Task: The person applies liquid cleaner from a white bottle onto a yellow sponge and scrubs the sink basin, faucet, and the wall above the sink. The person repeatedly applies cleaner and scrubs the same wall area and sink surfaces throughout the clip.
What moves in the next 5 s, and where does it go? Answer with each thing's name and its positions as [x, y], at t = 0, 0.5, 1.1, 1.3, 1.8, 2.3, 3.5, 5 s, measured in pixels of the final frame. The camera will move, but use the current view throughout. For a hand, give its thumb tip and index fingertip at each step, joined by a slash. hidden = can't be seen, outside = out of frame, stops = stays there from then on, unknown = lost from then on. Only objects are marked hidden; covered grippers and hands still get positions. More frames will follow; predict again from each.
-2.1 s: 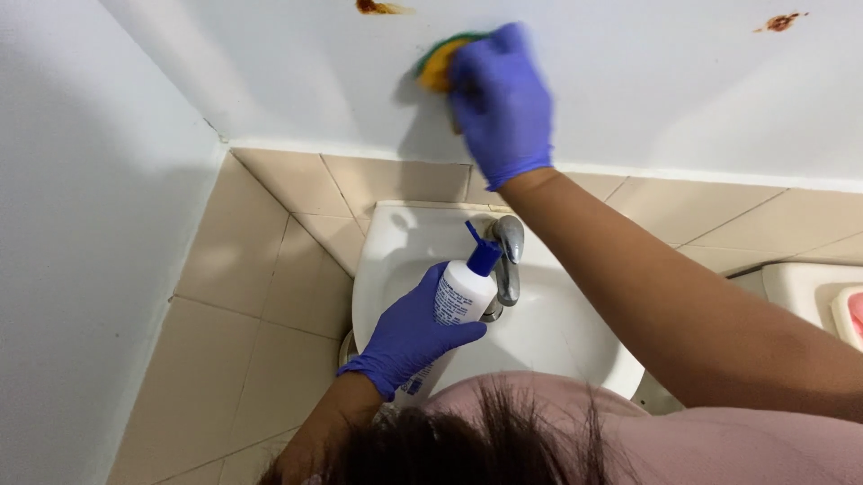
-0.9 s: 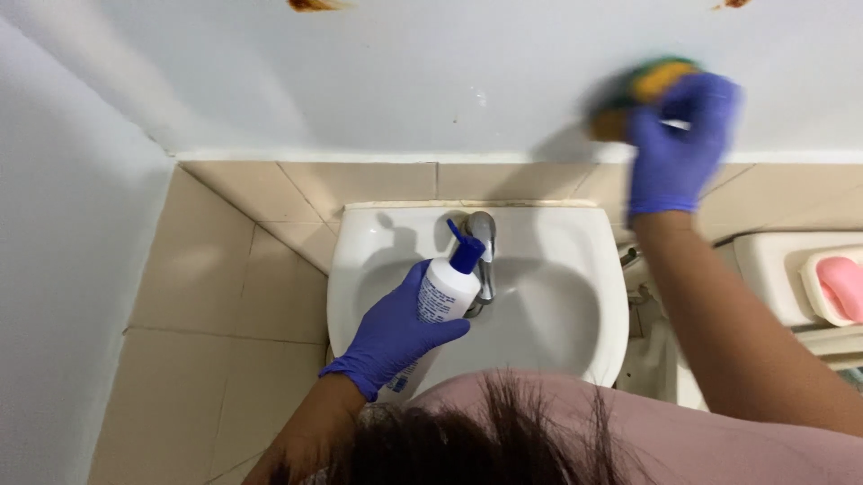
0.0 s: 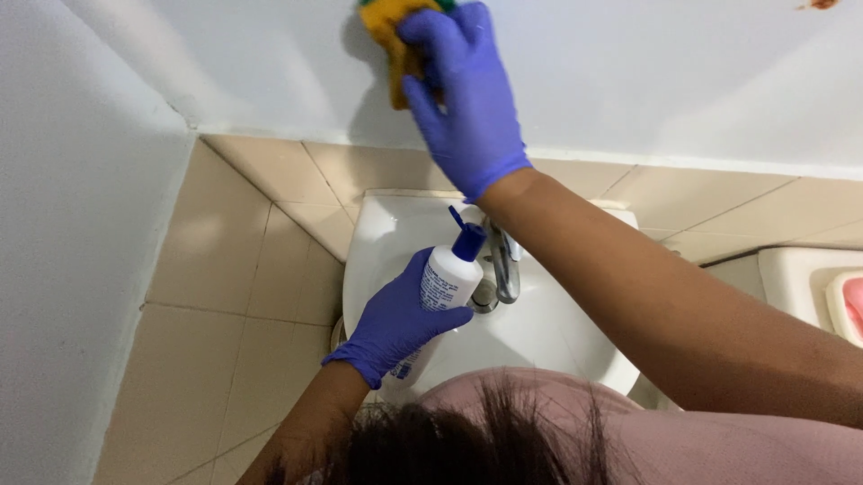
white bottle with blue flip cap: [433, 306] [430, 307] [439, 306] [439, 309] [437, 312] [433, 307] [440, 317] [413, 362]
yellow and green sponge: [401, 38] [378, 82] [617, 126] [666, 137] [502, 146] [498, 151] [610, 157] [495, 303]
left hand: [469, 315]/[445, 258] [467, 313]/[442, 259] [476, 316]/[453, 263] [478, 316]/[455, 263] [479, 322]/[444, 259] [477, 317]/[438, 254] [483, 324]/[441, 263] [457, 372]/[421, 310]
right hand: [415, 83]/[406, 35] [403, 131]/[383, 81] [609, 139]/[634, 123] [661, 151]/[686, 131] [505, 157]/[499, 155] [517, 162]/[499, 153] [620, 174]/[612, 166] [477, 294]/[478, 276]

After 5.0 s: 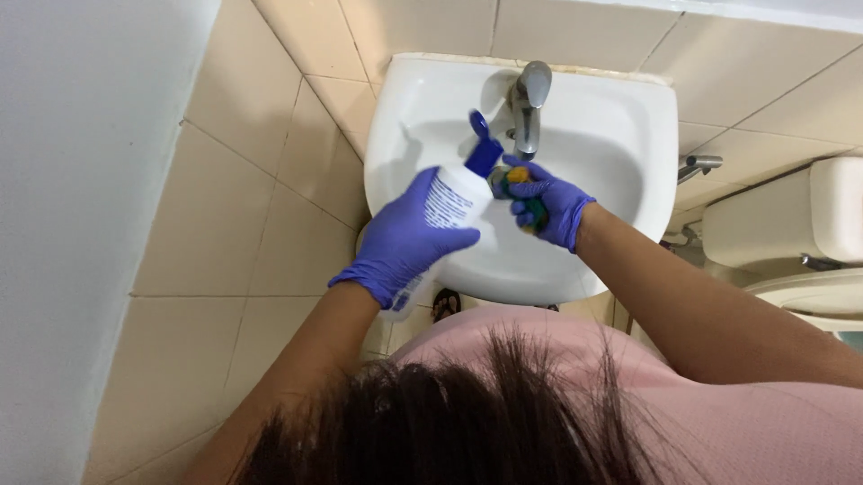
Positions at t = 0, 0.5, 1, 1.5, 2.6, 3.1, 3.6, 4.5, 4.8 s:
white bottle with blue flip cap: [437, 229] [436, 224] [440, 206] [419, 217] [424, 234] [423, 230] [403, 243] [461, 239] [494, 259]
yellow and green sponge: [523, 197] [544, 178] [568, 155] [578, 167] [535, 213] [578, 80] [559, 228] [516, 252] [582, 246]
chrome faucet handle: [535, 84] [535, 84] [535, 84] [535, 84] [535, 84] [543, 90] [550, 105] stops
left hand: [484, 238]/[449, 180] [484, 240]/[447, 171] [486, 221]/[445, 156] [457, 223]/[424, 169] [470, 248]/[425, 187] [457, 239]/[434, 189] [440, 249]/[410, 201] [507, 266]/[471, 187] [543, 286]/[510, 209]
right hand: [506, 185]/[509, 167] [561, 187]/[556, 185] [538, 148]/[549, 149] [576, 120]/[558, 147] [530, 172]/[526, 175] [543, 87]/[561, 100] [558, 244]/[558, 218] [528, 259]/[523, 251] [592, 256]/[582, 244]

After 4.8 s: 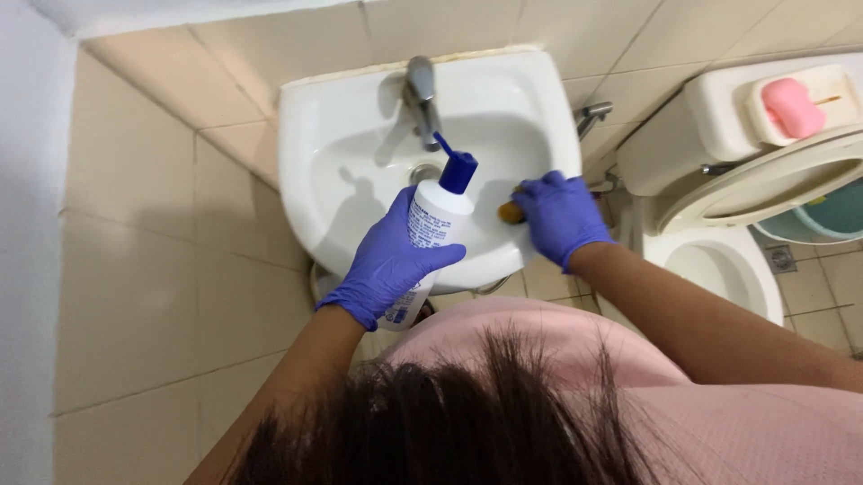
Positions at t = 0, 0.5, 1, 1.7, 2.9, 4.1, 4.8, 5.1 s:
white bottle with blue flip cap: [426, 242] [526, 232] [667, 212] [640, 179] [511, 127] [478, 108] [482, 135] [485, 132]
yellow and green sponge: [516, 209] [613, 174] [745, 172] outside [585, 42] [582, 91] outside [526, 18]
left hand: [475, 253]/[429, 192] [579, 238]/[523, 178] [728, 222]/[657, 163] [691, 180]/[620, 131] [562, 125]/[509, 75] [535, 137]/[513, 67] [532, 140]/[508, 82] [526, 139]/[506, 78]
right hand: [528, 215]/[516, 207] [620, 164]/[606, 159] [753, 156]/[733, 158] outside [583, 32]/[579, 23] [580, 56]/[566, 62] outside [539, 37]/[532, 12]

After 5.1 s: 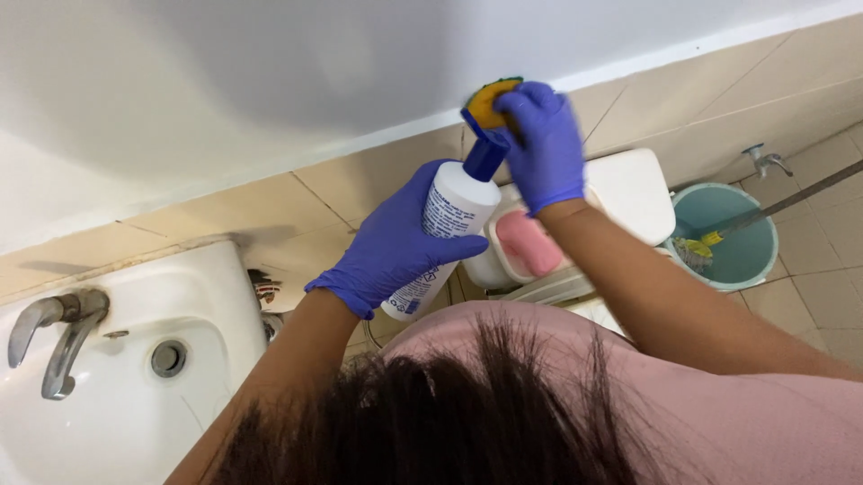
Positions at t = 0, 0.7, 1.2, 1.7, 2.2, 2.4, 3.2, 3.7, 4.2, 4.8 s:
white bottle with blue flip cap: [442, 230] [424, 234] [421, 230] [417, 223] [414, 227] [410, 226] [422, 227] stops
yellow and green sponge: [494, 106] [557, 73] [519, 83] [523, 80] [542, 77] [613, 60] [604, 47] [711, 10] [687, 26] [580, 55]
left hand: [480, 245]/[466, 176] [460, 247]/[441, 181] [460, 244]/[433, 175] [461, 241]/[418, 166] [446, 236]/[421, 180] [444, 235]/[417, 178] [454, 237]/[427, 177] [450, 239]/[422, 177] stops
right hand: [507, 124]/[500, 103] [556, 101]/[550, 81] [530, 111]/[523, 99] [526, 104]/[524, 91] [550, 99]/[543, 78] [609, 83]/[605, 66] [596, 64]/[598, 50] [714, 23]/[707, 6] [696, 37]/[690, 19] [598, 72]/[591, 56]

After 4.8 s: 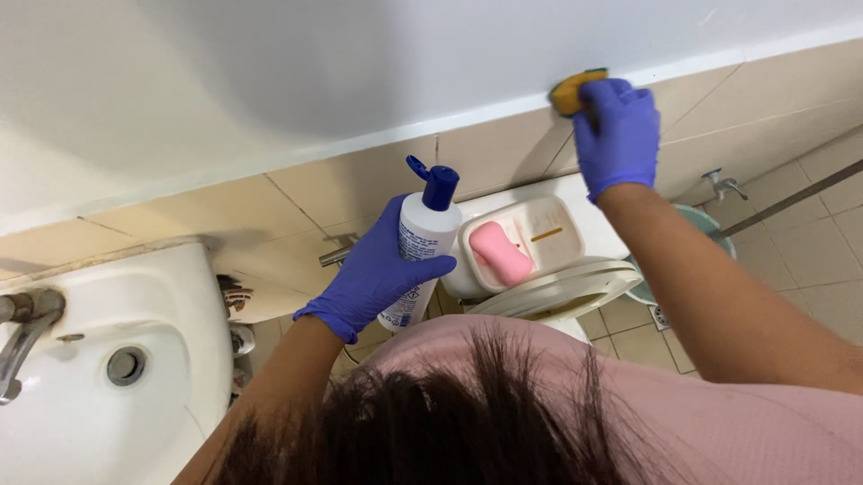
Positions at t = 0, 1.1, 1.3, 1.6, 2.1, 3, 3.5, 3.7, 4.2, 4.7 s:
white bottle with blue flip cap: [421, 251] [421, 245] [416, 243] [418, 246] [415, 247] [417, 247] [418, 250] [419, 249] [403, 244] [378, 253]
yellow and green sponge: [578, 93] [497, 111] [609, 77] [621, 80] [657, 73] [670, 83] [654, 81] [636, 85] [499, 119] [429, 122]
left hand: [451, 264]/[428, 203] [450, 258]/[425, 197] [448, 257]/[421, 198] [447, 259]/[422, 199] [446, 260]/[421, 201] [445, 260]/[418, 199] [447, 262]/[422, 204] [447, 261]/[420, 203] [435, 255]/[406, 198] [407, 264]/[382, 212]
right hand: [595, 110]/[589, 94] [513, 131]/[504, 106] [610, 96]/[608, 81] [613, 92]/[607, 81] [652, 88]/[655, 71] [662, 96]/[665, 82] [653, 99]/[655, 81] [639, 99]/[639, 83] [504, 144]/[504, 118] [437, 147]/[431, 125]

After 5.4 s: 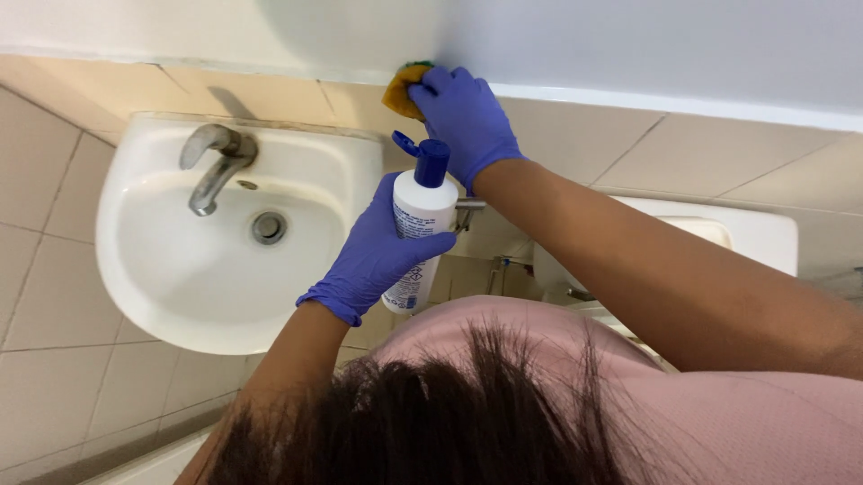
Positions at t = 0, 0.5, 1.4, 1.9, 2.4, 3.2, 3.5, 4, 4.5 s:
white bottle with blue flip cap: [419, 229] [409, 231] [412, 235] [413, 231] [436, 221] [465, 222] [478, 227] [482, 233] [465, 248]
yellow and green sponge: [410, 90] [518, 100] [501, 104] [523, 105] [498, 93] [567, 97] [691, 85] [755, 61] [685, 109]
left hand: [449, 238]/[424, 184] [440, 240]/[412, 187] [452, 244]/[415, 189] [443, 244]/[416, 192] [466, 237]/[445, 178] [498, 238]/[476, 179] [509, 242]/[485, 183] [515, 246]/[487, 191] [499, 261]/[472, 201]
right hand: [437, 112]/[421, 93] [536, 124]/[517, 96] [514, 128]/[499, 104] [543, 123]/[522, 96] [520, 117]/[503, 86] [585, 114]/[571, 87] [702, 104]/[693, 77] [776, 75]/[765, 50] [713, 112]/[670, 100]

